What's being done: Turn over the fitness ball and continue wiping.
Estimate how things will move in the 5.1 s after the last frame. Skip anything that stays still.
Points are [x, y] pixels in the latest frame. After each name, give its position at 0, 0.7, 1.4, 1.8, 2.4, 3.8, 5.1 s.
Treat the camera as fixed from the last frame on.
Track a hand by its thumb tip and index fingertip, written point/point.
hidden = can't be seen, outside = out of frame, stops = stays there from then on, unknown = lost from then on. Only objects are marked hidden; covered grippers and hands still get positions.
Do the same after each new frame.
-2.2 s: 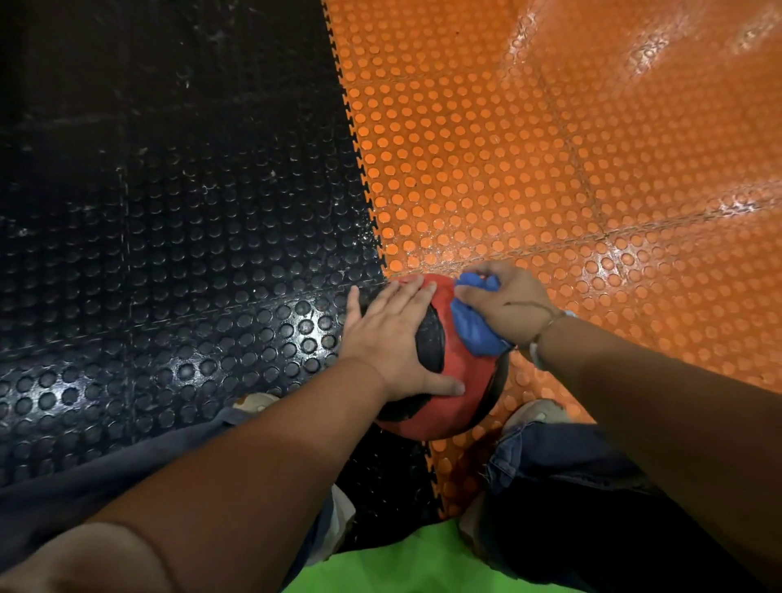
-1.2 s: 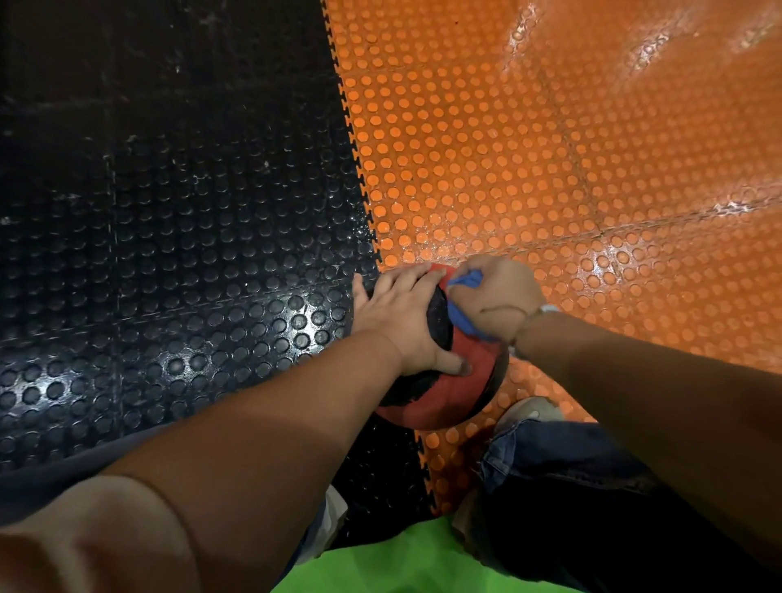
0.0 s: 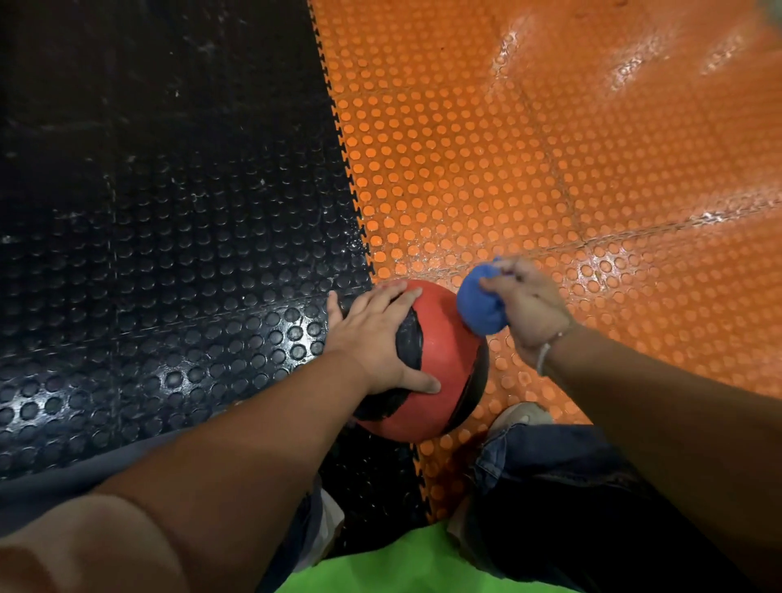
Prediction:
red and black medicine ball: [413, 361] [411, 366] [422, 371] [424, 368] [425, 363] [431, 361] [424, 369]
blue cleaning cloth: [481, 300] [439, 295] [451, 333] [453, 315] [453, 329] [464, 335] [435, 336]
left hand: [443, 386]/[420, 281] [435, 378]/[381, 285] [462, 395]/[425, 288] [462, 385]/[420, 282] [466, 377]/[426, 275] [471, 377]/[427, 275] [441, 384]/[392, 285]
right hand: [479, 279]/[481, 279] [411, 308]/[416, 272] [436, 324]/[438, 307] [442, 306]/[446, 295] [435, 318]/[439, 303] [448, 330]/[447, 313] [416, 329]/[419, 320]

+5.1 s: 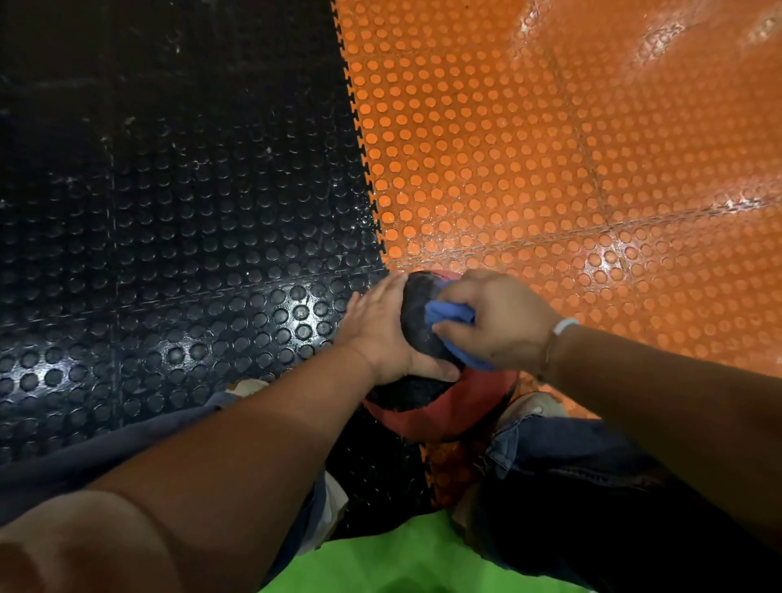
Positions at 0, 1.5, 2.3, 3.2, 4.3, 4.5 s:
blue cleaning cloth: [452, 323] [459, 311] [475, 343] [452, 314] [403, 293] [419, 288]
left hand: [456, 374]/[406, 265] [473, 384]/[419, 274] [489, 369]/[475, 320] [466, 314]/[448, 300] [416, 288]/[409, 277] [440, 287]/[429, 284]
right hand: [432, 314]/[435, 304] [445, 293]/[451, 293] [492, 292]/[480, 293] [485, 309]/[471, 284] [480, 307]/[467, 285] [479, 310]/[464, 288]

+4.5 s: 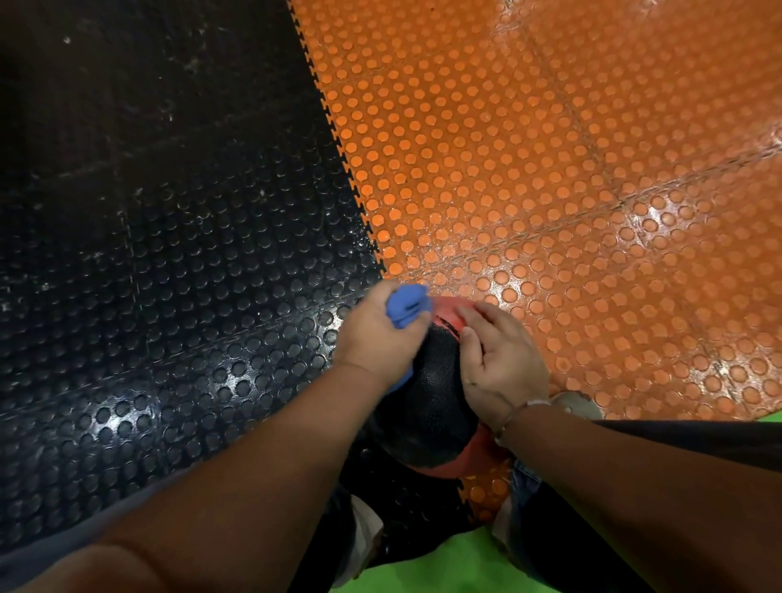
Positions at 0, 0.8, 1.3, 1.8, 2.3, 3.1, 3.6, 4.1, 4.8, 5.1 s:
red and black medicine ball: [445, 388] [444, 388] [439, 392] [435, 397] [453, 394] [450, 393] [441, 401] [430, 419] [439, 411] [438, 413]
blue cleaning cloth: [406, 312] [428, 314] [408, 315] [356, 341] [384, 332] [456, 304] [429, 311] [388, 335] [397, 328] [381, 340]
left hand: [427, 307]/[414, 307] [437, 315]/[432, 304] [423, 321]/[415, 316] [363, 329]/[358, 321] [402, 314]/[390, 324] [458, 309]/[452, 300] [460, 324]/[424, 296] [399, 331]/[389, 339] [402, 323]/[393, 327] [390, 340]/[376, 349]
right hand: [467, 327]/[457, 302] [467, 325]/[451, 301] [454, 333]/[441, 309] [453, 343]/[446, 314] [487, 334]/[477, 312] [476, 332]/[470, 318] [460, 353]/[467, 336] [449, 346]/[461, 319] [463, 335]/[466, 313] [460, 337]/[464, 315]

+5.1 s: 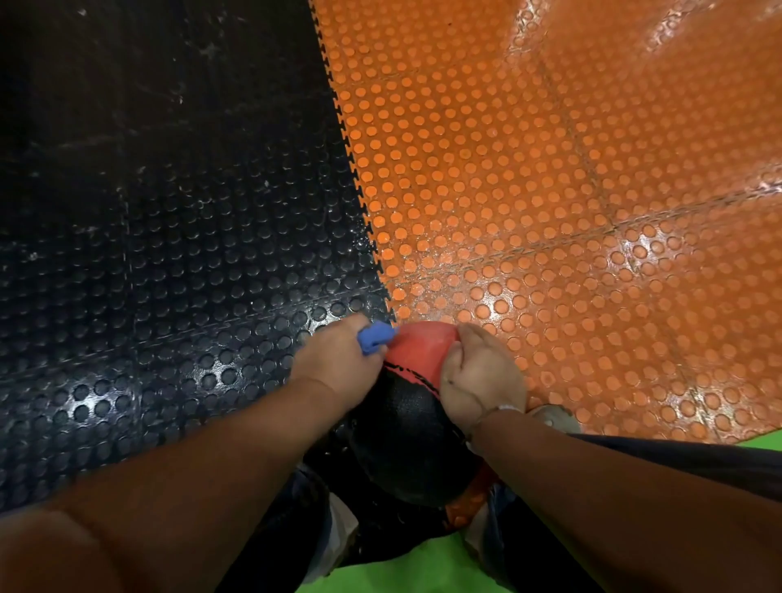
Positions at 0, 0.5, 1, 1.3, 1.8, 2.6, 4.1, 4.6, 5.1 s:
red and black medicine ball: [424, 413] [424, 413] [423, 414] [422, 413] [441, 405] [456, 348] [446, 354] stops
blue cleaning cloth: [375, 336] [394, 340] [399, 341] [410, 337] [411, 330] [458, 313] [386, 297] [420, 292] [415, 288]
left hand: [383, 337]/[369, 344] [406, 354]/[410, 348] [399, 350]/[389, 351] [407, 340]/[397, 346] [419, 337]/[414, 341] [464, 317]/[456, 295] [394, 286]/[393, 285] [421, 292]/[425, 292] [416, 287]/[418, 287]
right hand: [453, 340]/[457, 319] [448, 339]/[455, 319] [449, 341]/[451, 321] [446, 340]/[448, 318] [488, 326]/[480, 313] [484, 264]/[473, 274] [481, 291]/[475, 270] [478, 295]/[470, 275] [475, 293]/[465, 273]

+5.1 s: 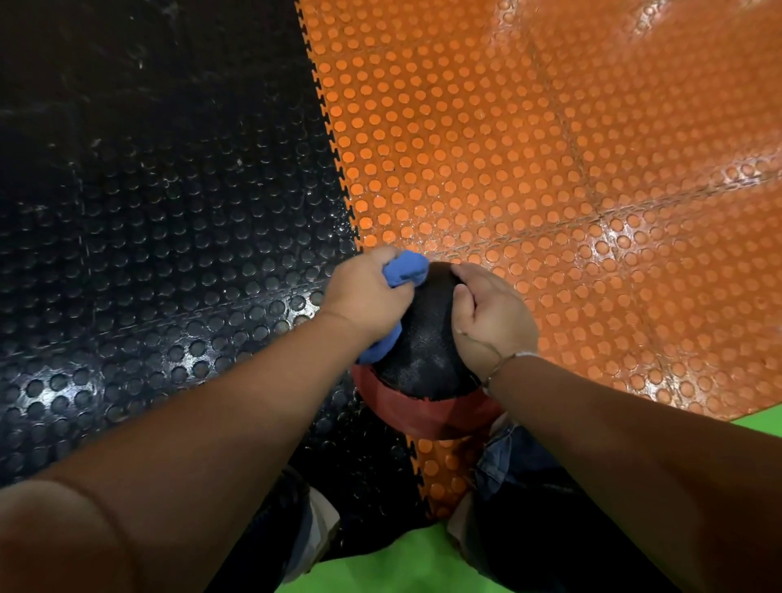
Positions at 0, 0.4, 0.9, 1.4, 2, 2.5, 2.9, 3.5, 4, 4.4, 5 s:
red and black medicine ball: [434, 351] [434, 346] [432, 341] [443, 329] [432, 328] [437, 334] [441, 331] [431, 333] [428, 331] [435, 323] [435, 317]
blue cleaning cloth: [400, 279] [408, 270] [378, 269] [403, 288] [373, 265] [448, 303] [408, 285] [452, 302] [440, 296] [455, 310] [428, 275]
left hand: [400, 278]/[403, 278] [415, 269]/[415, 272] [377, 266]/[376, 268] [404, 288]/[404, 286] [369, 262]/[366, 257] [436, 316]/[438, 304] [404, 284]/[405, 282] [443, 302]/[452, 294] [445, 295]/[439, 287] [453, 318]/[410, 208] [457, 336]/[405, 229]
right hand: [463, 285]/[452, 263] [463, 272]/[448, 261] [470, 265]/[453, 250] [490, 252]/[472, 241] [485, 254]/[475, 250] [494, 263]/[483, 255] [507, 258]/[491, 259] [490, 266]/[481, 264] [483, 247]/[474, 265] [463, 262]/[463, 268] [410, 283]/[402, 263]

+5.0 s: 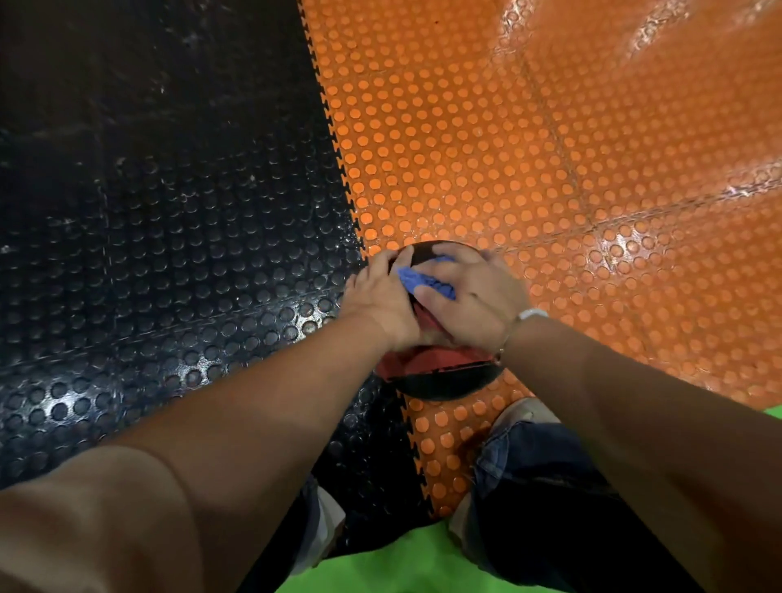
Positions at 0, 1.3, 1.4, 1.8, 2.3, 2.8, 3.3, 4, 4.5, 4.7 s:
red and black medicine ball: [436, 320] [421, 348] [416, 348] [417, 324] [412, 332] [383, 374] [387, 414] [376, 411] [380, 415] [380, 418]
blue cleaning cloth: [429, 281] [490, 302] [419, 304] [442, 283] [438, 297] [429, 369] [395, 393] [385, 369] [416, 369] [396, 366]
left hand: [456, 338]/[408, 240] [429, 408]/[367, 289] [419, 396]/[354, 294] [434, 346]/[356, 269] [431, 376]/[348, 294] [422, 404]/[354, 292] [410, 442]/[327, 336] [409, 440]/[320, 333] [413, 455]/[332, 347] [420, 459]/[336, 331]
right hand: [413, 288]/[405, 271] [479, 291]/[480, 304] [411, 305]/[414, 292] [430, 286]/[436, 274] [428, 280]/[438, 268] [413, 353]/[423, 328] [387, 400]/[379, 368] [372, 359]/[374, 337] [402, 350]/[405, 331] [393, 366]/[390, 346]

